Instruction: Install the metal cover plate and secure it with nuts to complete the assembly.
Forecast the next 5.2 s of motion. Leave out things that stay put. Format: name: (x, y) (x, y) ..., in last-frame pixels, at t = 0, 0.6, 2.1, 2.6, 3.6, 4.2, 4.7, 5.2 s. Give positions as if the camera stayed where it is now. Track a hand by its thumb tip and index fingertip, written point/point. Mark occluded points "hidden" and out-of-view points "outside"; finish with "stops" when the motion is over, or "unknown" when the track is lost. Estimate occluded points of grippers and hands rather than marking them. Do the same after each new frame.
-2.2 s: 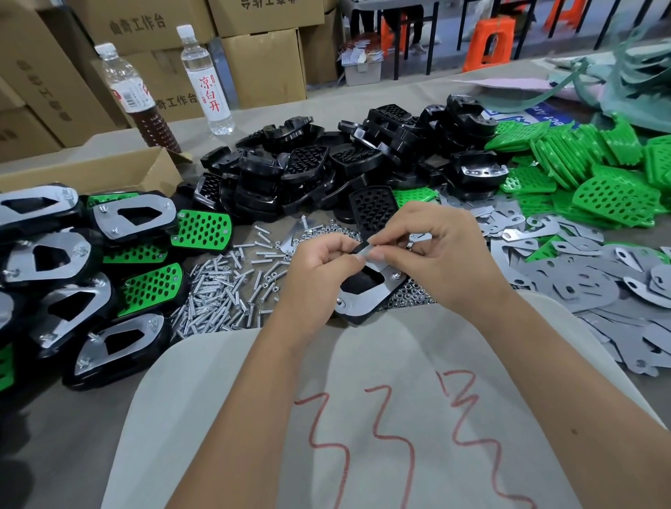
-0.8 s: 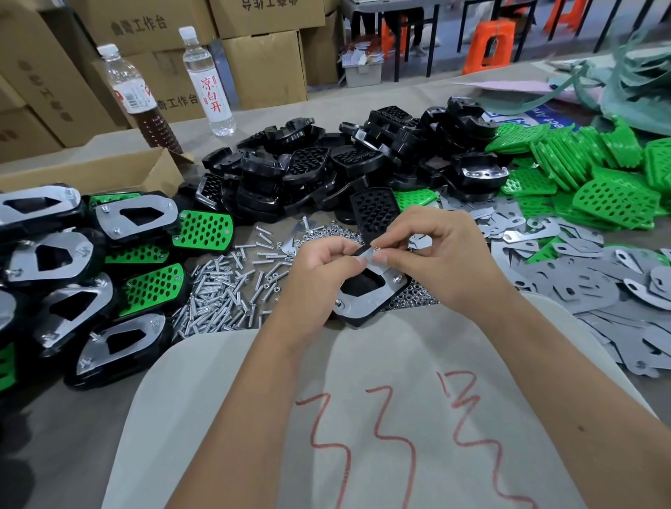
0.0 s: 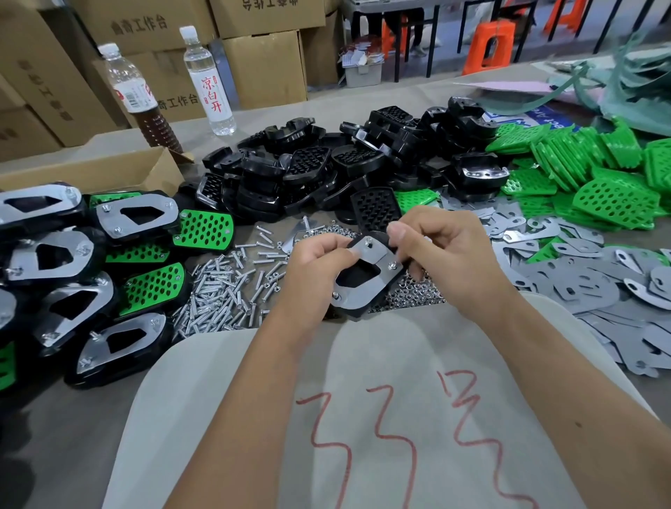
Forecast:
black pedal with metal cover plate: (365, 274) (364, 273) (377, 228) (373, 224) (368, 222) (361, 237) (257, 228) (321, 293)
left hand: (362, 254)/(368, 262) (358, 252)/(367, 261) (384, 251)/(364, 235) (389, 247)/(366, 239) (375, 232)/(355, 228) (358, 241)/(346, 232) (254, 225)/(244, 224) (327, 272)/(317, 270)
right hand: (391, 228)/(396, 255) (398, 216)/(382, 240) (394, 208)/(398, 248) (392, 214)/(389, 230) (377, 217)/(385, 255) (389, 218)/(387, 217) (316, 252)/(317, 242) (330, 252)/(327, 256)

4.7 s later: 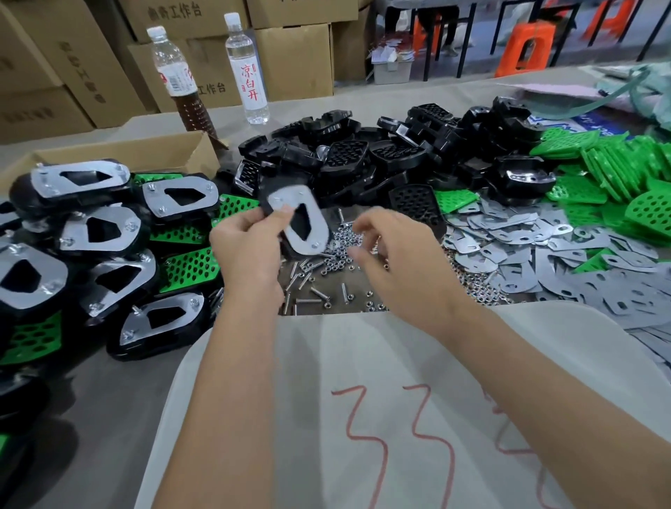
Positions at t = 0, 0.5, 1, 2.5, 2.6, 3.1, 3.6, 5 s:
black pedal with metal cover plate: (297, 217) (357, 287) (361, 290) (293, 214) (298, 212) (337, 225) (352, 227) (347, 229)
left hand: (293, 214)/(285, 213) (364, 266)/(352, 264) (361, 268)/(355, 260) (291, 219)/(287, 215) (297, 220)/(292, 215) (341, 241)/(328, 219) (357, 245)/(347, 225) (357, 245)/(338, 224)
right hand: (355, 245)/(356, 236) (370, 247)/(366, 250) (369, 249)/(369, 250) (332, 304)/(325, 305) (332, 304)/(327, 306) (382, 233)/(375, 223) (365, 243)/(370, 245) (366, 238)/(381, 248)

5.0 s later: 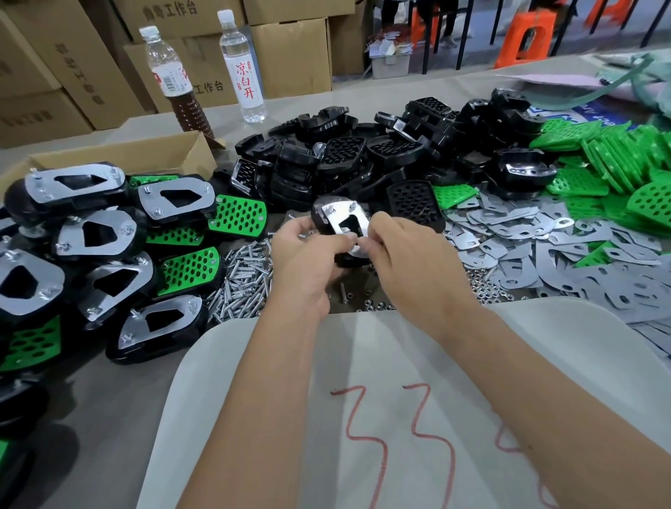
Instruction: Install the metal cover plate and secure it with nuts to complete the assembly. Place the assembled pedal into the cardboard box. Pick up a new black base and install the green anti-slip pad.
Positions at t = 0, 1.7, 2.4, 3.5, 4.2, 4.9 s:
black pedal with metal cover plate: (344, 228) (86, 352) stops
black perforated pedal base: (396, 152) (396, 152) (396, 152) (396, 152) (391, 153) (469, 133)
black perforated pedal base: (415, 206) (415, 206) (415, 206) (408, 210) (404, 209) (440, 192)
left hand: (354, 243)/(334, 222) (186, 205)/(178, 199) (348, 184)/(348, 182) (366, 192)/(361, 196) (386, 180)/(379, 188) (412, 122)/(404, 135)
right hand: (363, 236)/(378, 246) (230, 284)/(228, 280) (352, 168)/(335, 134) (406, 167)/(431, 188) (399, 131)/(415, 155) (526, 102)/(533, 160)

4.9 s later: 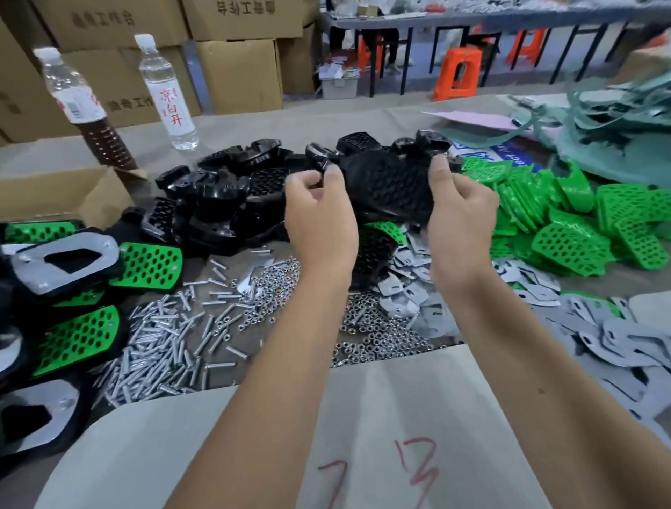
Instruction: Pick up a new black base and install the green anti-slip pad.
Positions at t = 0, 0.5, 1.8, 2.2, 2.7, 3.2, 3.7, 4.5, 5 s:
black perforated pedal base: (384, 186) (414, 259) (281, 285) (270, 305) (274, 299) (270, 298) (266, 296) (288, 303) (292, 304)
green perforated anti-slip pad: hidden hidden (327, 264) (319, 288) (350, 260) (293, 287) (315, 268) (306, 297) (310, 298)
left hand: (329, 172)/(324, 183) (396, 240)/(398, 247) (272, 260)/(271, 261) (236, 267)/(249, 297) (225, 265)/(245, 290) (216, 273)/(245, 274) (213, 271)/(241, 281) (239, 266)/(261, 286) (248, 267)/(268, 288)
right hand: (434, 158)/(444, 213) (496, 245)/(472, 198) (315, 260)/(333, 236) (313, 272)/(303, 263) (351, 248)/(341, 242) (299, 288)/(311, 261) (318, 269)/(315, 259) (304, 290)/(289, 269) (300, 294)/(322, 275)

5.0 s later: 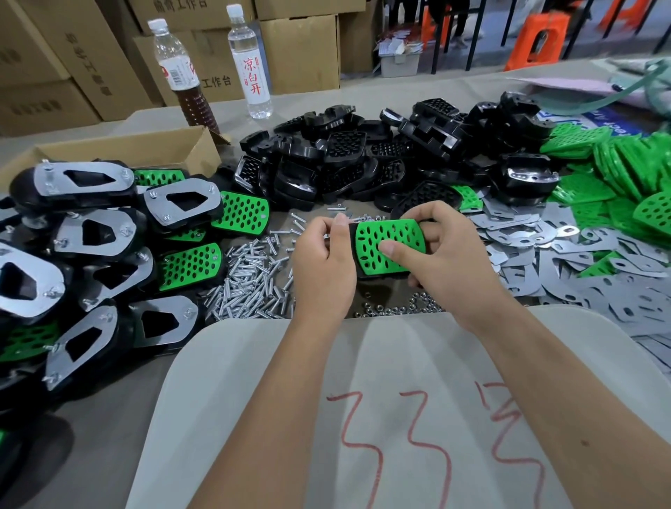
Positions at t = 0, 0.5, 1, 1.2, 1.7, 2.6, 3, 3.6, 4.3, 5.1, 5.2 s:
black perforated pedal base: (375, 249) (377, 248) (379, 250) (376, 248) (383, 238) (375, 235) (372, 236) (382, 248) (361, 236) (361, 223) (360, 218)
green perforated anti-slip pad: (390, 247) (390, 248) (390, 249) (388, 245) (394, 235) (386, 232) (383, 233) (392, 245) (369, 232) (372, 221) (370, 216)
left hand: (338, 210)/(350, 236) (377, 253)/(355, 227) (365, 215)/(371, 244) (362, 212)/(370, 239) (383, 226)/(379, 229) (366, 226)/(372, 220) (366, 229)/(369, 223) (377, 237)/(373, 226) (347, 210)/(360, 223) (339, 211)/(353, 217) (338, 203)/(351, 210)
right hand: (382, 242)/(403, 226) (378, 244)/(405, 227) (379, 247)/(385, 234) (384, 236)/(378, 232) (401, 224)/(387, 222) (403, 224)/(390, 218) (403, 218)/(387, 221) (412, 210)/(395, 230) (392, 227)/(374, 219) (394, 235)/(387, 208) (391, 229)/(388, 204)

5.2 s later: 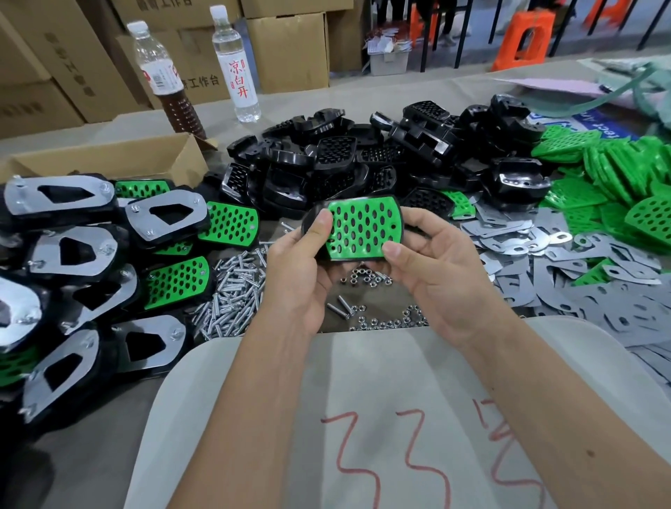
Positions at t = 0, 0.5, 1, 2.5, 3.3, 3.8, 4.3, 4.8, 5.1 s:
black perforated pedal base: (352, 230) (361, 219) (337, 221) (348, 252) (368, 239) (361, 244) (323, 234) (341, 229) (339, 231)
green perforated anti-slip pad: (363, 228) (372, 218) (347, 222) (349, 261) (365, 247) (361, 256) (326, 243) (346, 234) (343, 236)
left hand: (330, 214)/(343, 221) (336, 227)/(344, 222) (329, 215)/(328, 214) (356, 242)/(353, 219) (370, 243)/(366, 207) (365, 233)/(363, 208) (319, 228)/(320, 210) (334, 243)/(326, 212) (326, 248)/(325, 217)
right hand: (385, 243)/(381, 215) (392, 240)/(387, 212) (360, 253)/(364, 223) (385, 234)/(382, 234) (386, 242)/(382, 248) (386, 224)/(384, 215) (402, 238)/(403, 245) (400, 258)/(396, 264) (368, 282)/(383, 281)

